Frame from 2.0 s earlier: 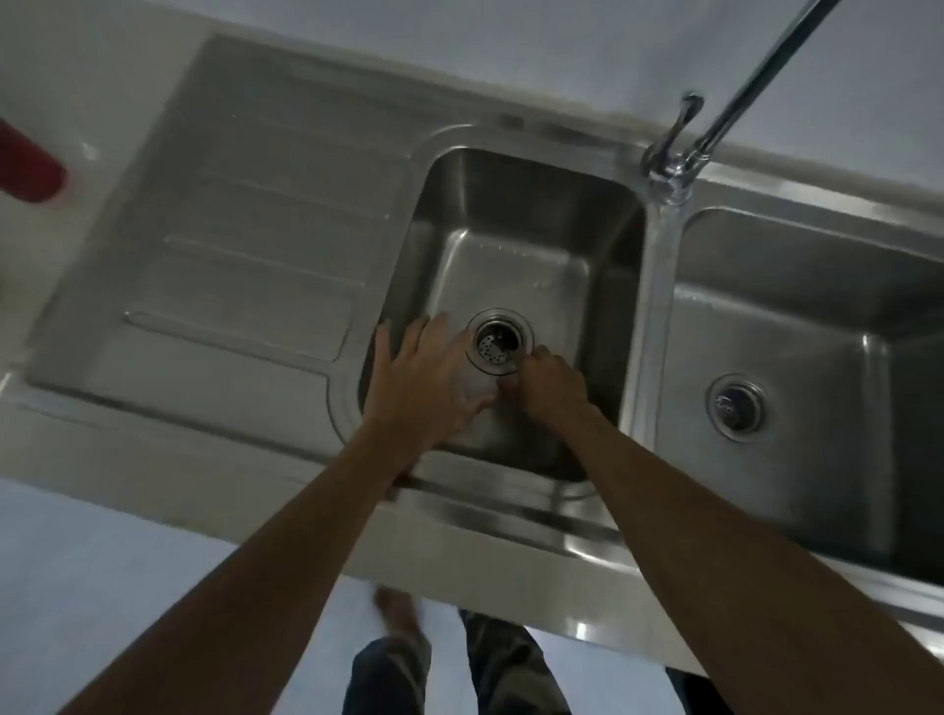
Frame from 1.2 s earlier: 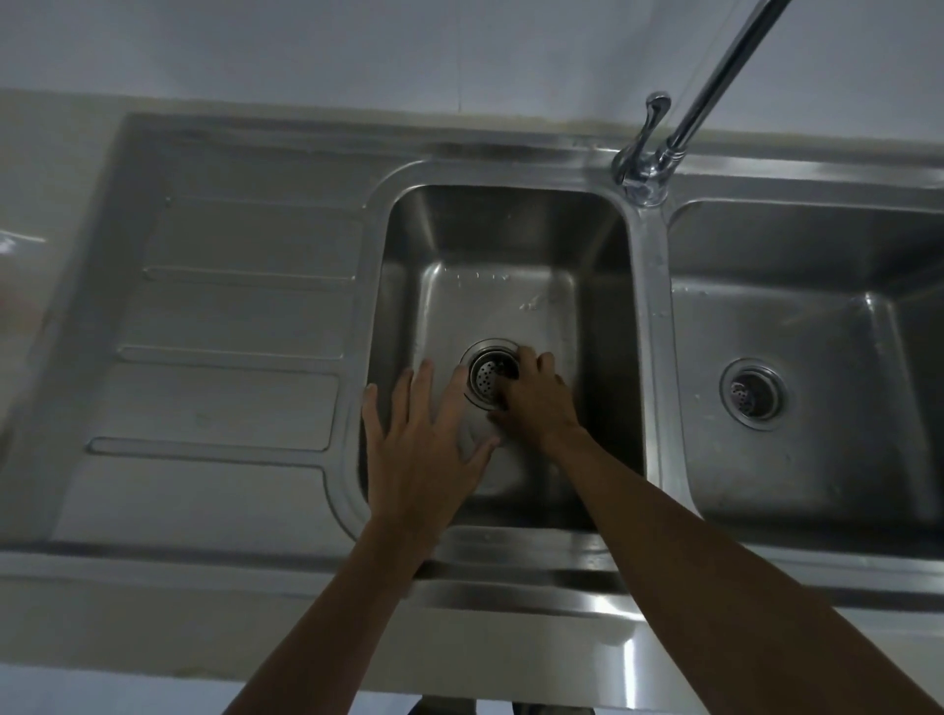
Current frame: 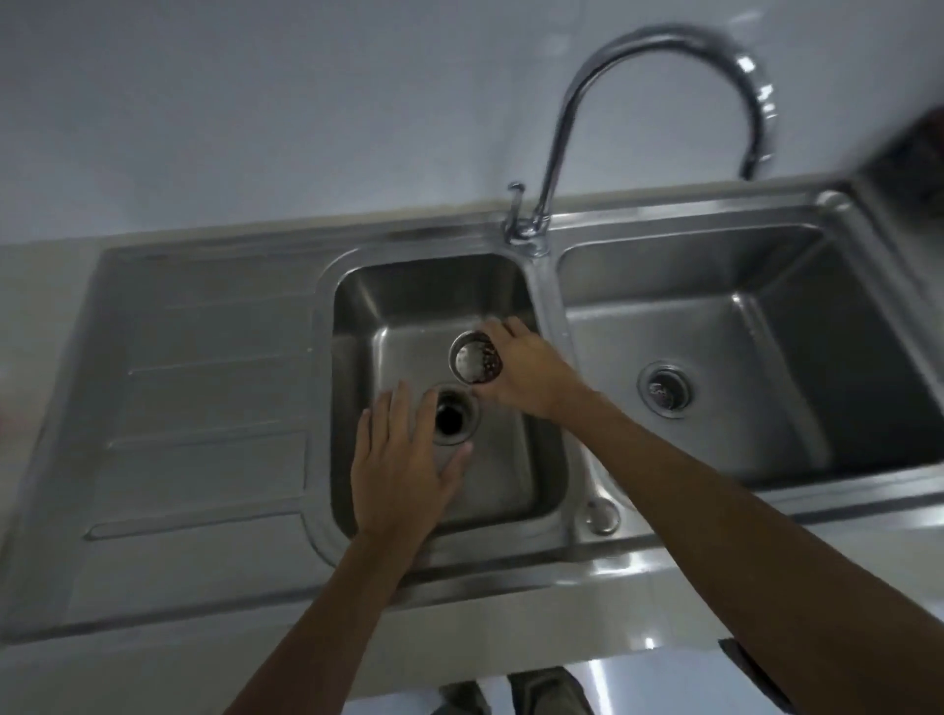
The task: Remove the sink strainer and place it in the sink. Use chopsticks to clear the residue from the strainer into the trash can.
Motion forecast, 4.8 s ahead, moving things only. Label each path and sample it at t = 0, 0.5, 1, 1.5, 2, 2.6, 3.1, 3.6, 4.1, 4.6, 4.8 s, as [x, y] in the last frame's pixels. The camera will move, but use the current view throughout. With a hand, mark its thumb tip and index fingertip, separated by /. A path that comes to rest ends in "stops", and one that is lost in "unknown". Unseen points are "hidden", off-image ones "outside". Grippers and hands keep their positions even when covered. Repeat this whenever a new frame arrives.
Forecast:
perforated metal sink strainer: [475, 358] [680, 404] [630, 415] [643, 410] stops
perforated metal sink strainer: [667, 391] [667, 391] [667, 391] [667, 391] [669, 388] [686, 409] [694, 436] [705, 436] stops
left hand: [465, 443]/[425, 394] [670, 413]/[636, 347] [633, 402]/[608, 357] [709, 444]/[660, 395] [705, 440]/[653, 392] [700, 445]/[647, 396] [710, 456]/[652, 398] [855, 419]/[790, 329] outside outside/[897, 283] [828, 346]/[782, 294]
right hand: [467, 397]/[478, 329] [658, 429]/[683, 381] [626, 432]/[637, 395] [694, 419]/[701, 392] [687, 418]/[687, 397] [700, 432]/[690, 384] [702, 453]/[696, 408] [817, 387]/[830, 359] outside outside outside

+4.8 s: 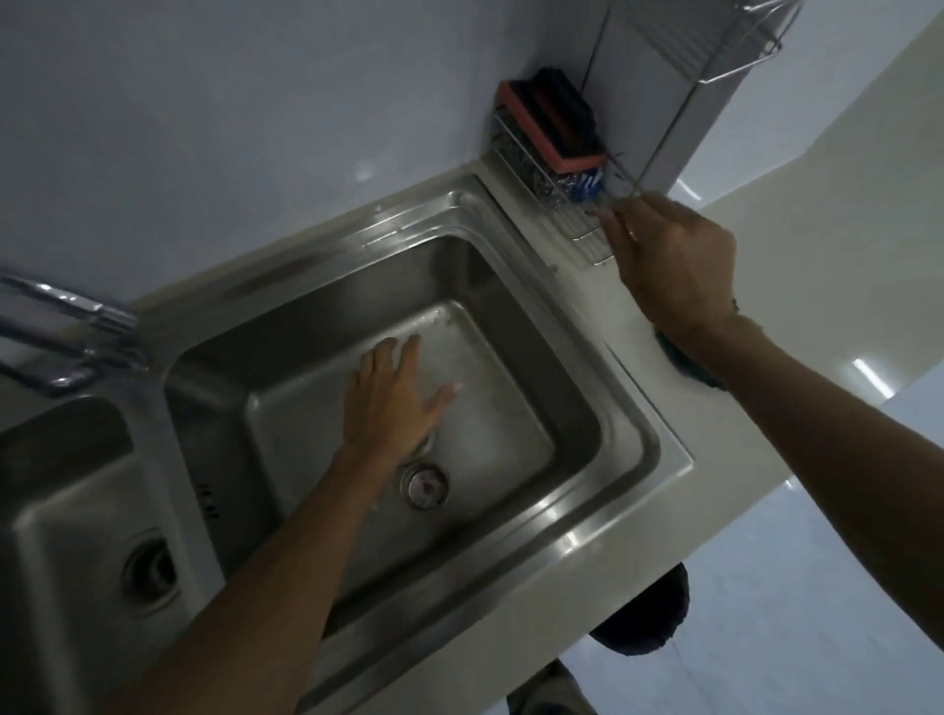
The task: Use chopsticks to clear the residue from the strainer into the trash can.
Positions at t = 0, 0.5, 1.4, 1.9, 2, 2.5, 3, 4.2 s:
perforated metal sink strainer: [347, 492] [352, 495] [760, 589] [670, 606] [652, 602] [623, 592] [629, 590] [614, 589]
red chopstick: [619, 221] [693, 346] [875, 657] [708, 649] [677, 634] [645, 614] [651, 617] [632, 616]
left hand: [456, 385]/[411, 335] [363, 543]/[351, 459] [782, 629]/[766, 532] [676, 633]/[671, 579] [655, 626]/[654, 577] [621, 612]/[626, 571] [623, 609]/[633, 567] [610, 610]/[620, 575]
right hand: [612, 205]/[616, 213] [399, 448]/[407, 445] [900, 672]/[897, 661] [715, 653]/[709, 644] [684, 637]/[678, 630] [649, 619]/[647, 611] [656, 625]/[654, 616] [637, 619]/[634, 614]

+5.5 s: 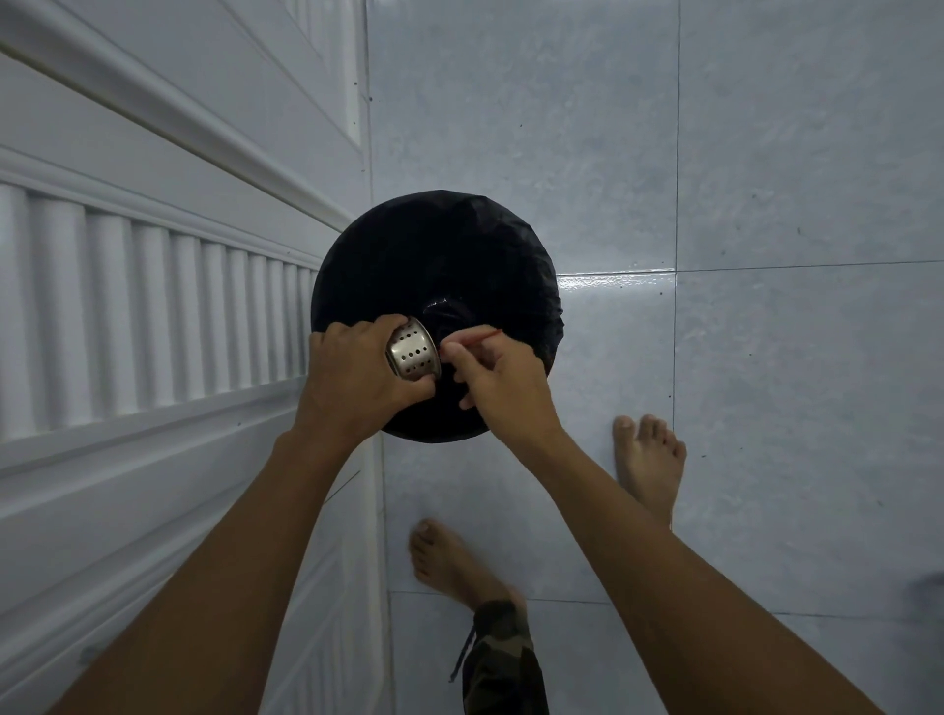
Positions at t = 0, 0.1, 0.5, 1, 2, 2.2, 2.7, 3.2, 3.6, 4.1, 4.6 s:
perforated metal sink strainer: [413, 349] [412, 353] [408, 347] [414, 351] [408, 337] [407, 331] [403, 325] [395, 329] [346, 259] hidden hidden
red chopstick: [451, 345] [471, 345] [456, 320] [458, 298] [465, 320] [462, 322] [459, 305] [502, 309] [531, 272] hidden hidden
left hand: [434, 375]/[403, 322] [431, 379]/[401, 323] [421, 379]/[401, 314] [423, 386]/[414, 322] [423, 372]/[409, 301] [420, 366]/[406, 296] [420, 357]/[394, 291] [424, 362]/[377, 290] [421, 280]/[295, 217] unknown
right hand: [459, 344]/[451, 345] [484, 336]/[477, 335] [467, 317]/[459, 319] [474, 294]/[462, 297] [469, 312]/[463, 319] [455, 319]/[448, 325] [471, 296]/[464, 299] [510, 299]/[504, 298] [547, 262]/[537, 262] unknown

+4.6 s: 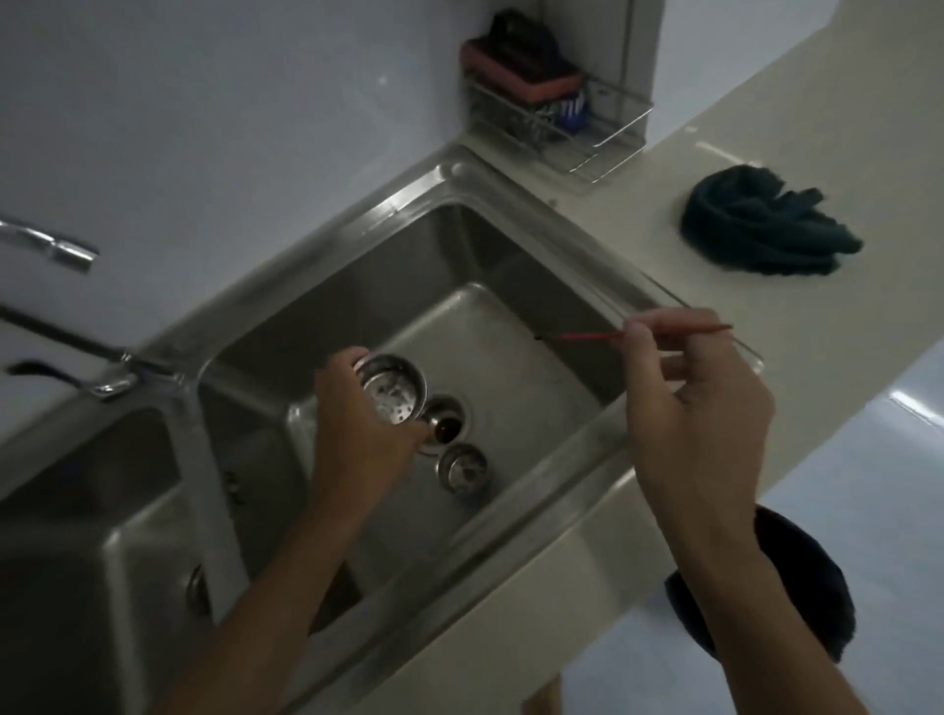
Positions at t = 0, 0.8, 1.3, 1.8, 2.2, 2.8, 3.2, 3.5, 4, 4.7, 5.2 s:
perforated metal sink strainer: [388, 391] [393, 479] stops
perforated metal sink strainer: [462, 470] [458, 469] [598, 351] outside [805, 587] [762, 594] [751, 590] [753, 595] [755, 594] [764, 601] [761, 594]
red chopstick: [634, 333] [531, 343] [831, 330] outside [838, 621] [783, 611] [769, 611] [771, 621] [767, 620] [777, 629] [778, 621]
left hand: [424, 428]/[373, 360] [472, 513]/[456, 426] [609, 398]/[583, 303] outside [794, 611]/[797, 556] [747, 616]/[754, 568] [733, 607]/[745, 560] [731, 613]/[750, 566] [736, 613]/[753, 574] [747, 614]/[760, 579] [746, 607]/[755, 573]
right hand: [642, 321]/[632, 322] [530, 332]/[526, 331] [846, 322]/[832, 317] outside [848, 627]/[841, 617] [788, 615]/[783, 606] [782, 619]/[775, 609] [778, 631]/[774, 620] [777, 631]/[774, 622] [780, 627]/[776, 621] [785, 624]/[782, 617]

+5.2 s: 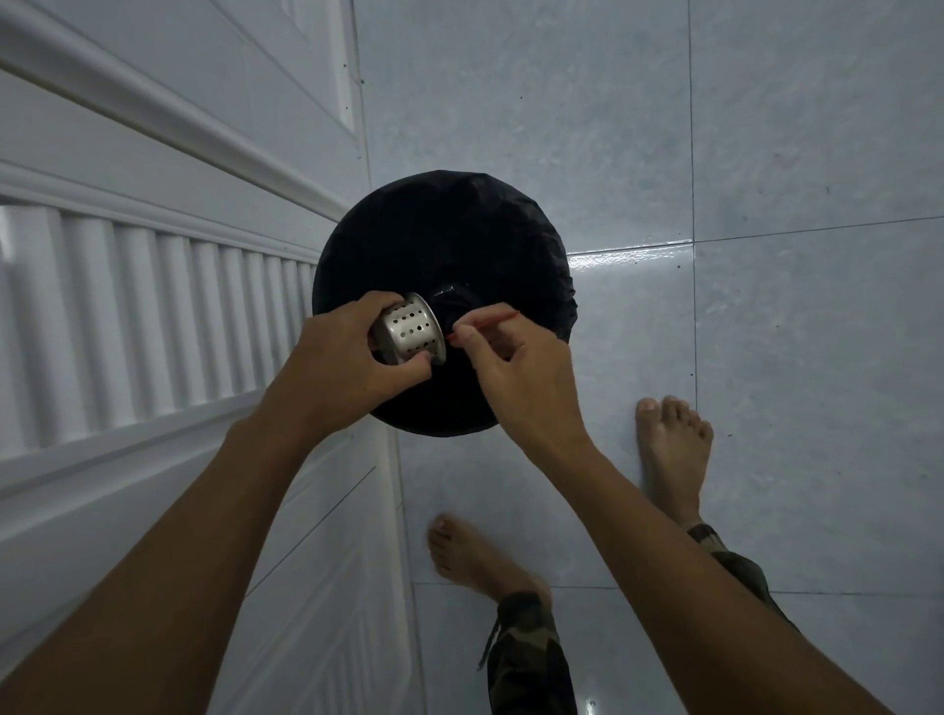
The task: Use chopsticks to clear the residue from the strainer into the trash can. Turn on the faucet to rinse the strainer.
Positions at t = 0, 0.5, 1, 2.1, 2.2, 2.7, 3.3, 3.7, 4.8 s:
perforated metal sink strainer: [411, 330] [388, 328] outside hidden hidden outside hidden hidden outside
red chopstick: [463, 332] [487, 324] [507, 163] hidden hidden hidden hidden hidden hidden
left hand: [427, 359]/[406, 300] [422, 367]/[369, 276] [340, 230]/[90, 72] unknown
right hand: [471, 325]/[464, 321] [497, 317]/[490, 311] [552, 160]/[529, 153] unknown

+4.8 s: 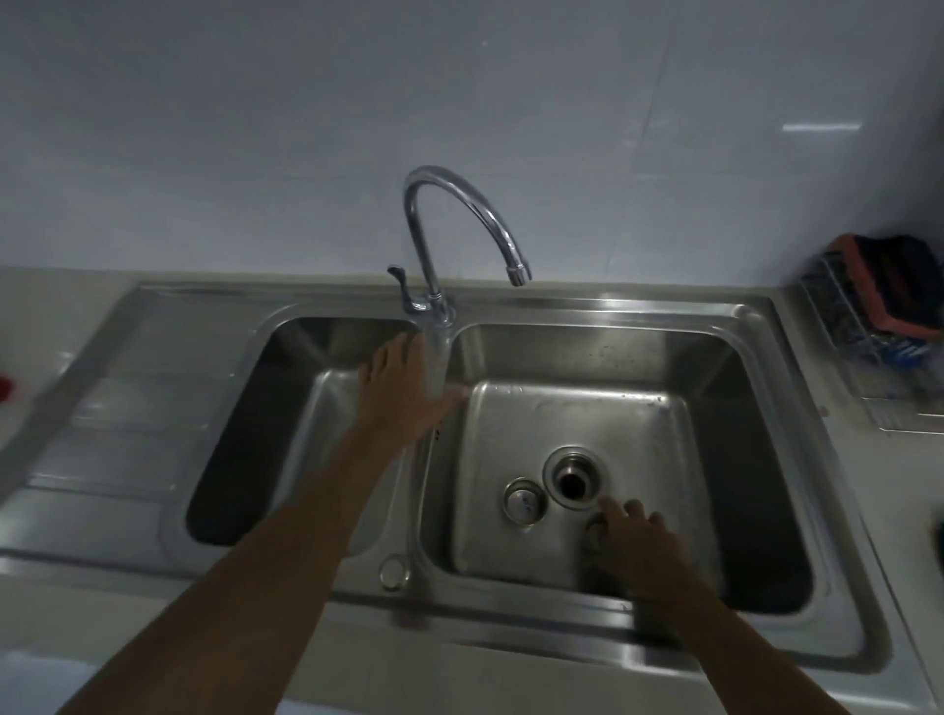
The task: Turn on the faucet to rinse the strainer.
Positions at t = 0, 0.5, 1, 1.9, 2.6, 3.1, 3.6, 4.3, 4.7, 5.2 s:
perforated metal sink strainer: [522, 503] [522, 503] [522, 503] [522, 503] [522, 503] [522, 503] [522, 503] [570, 451] [567, 460] [576, 441]
perforated metal sink strainer: [599, 532] [581, 479] [564, 445] [563, 433] [561, 441] [571, 456] [595, 550] stops
left hand: [466, 389]/[416, 333] [406, 283]/[382, 246] [428, 307]/[399, 272] [492, 457]/[478, 424] [489, 454]/[472, 428] stops
right hand: [589, 549]/[603, 502] [566, 496]/[591, 459] [544, 456]/[582, 434] [571, 421]/[546, 438] [547, 465]/[577, 423] [553, 455]/[586, 449] [584, 560]/[613, 530] [555, 464]/[586, 442] [549, 467]/[579, 444] [551, 447]/[594, 426]

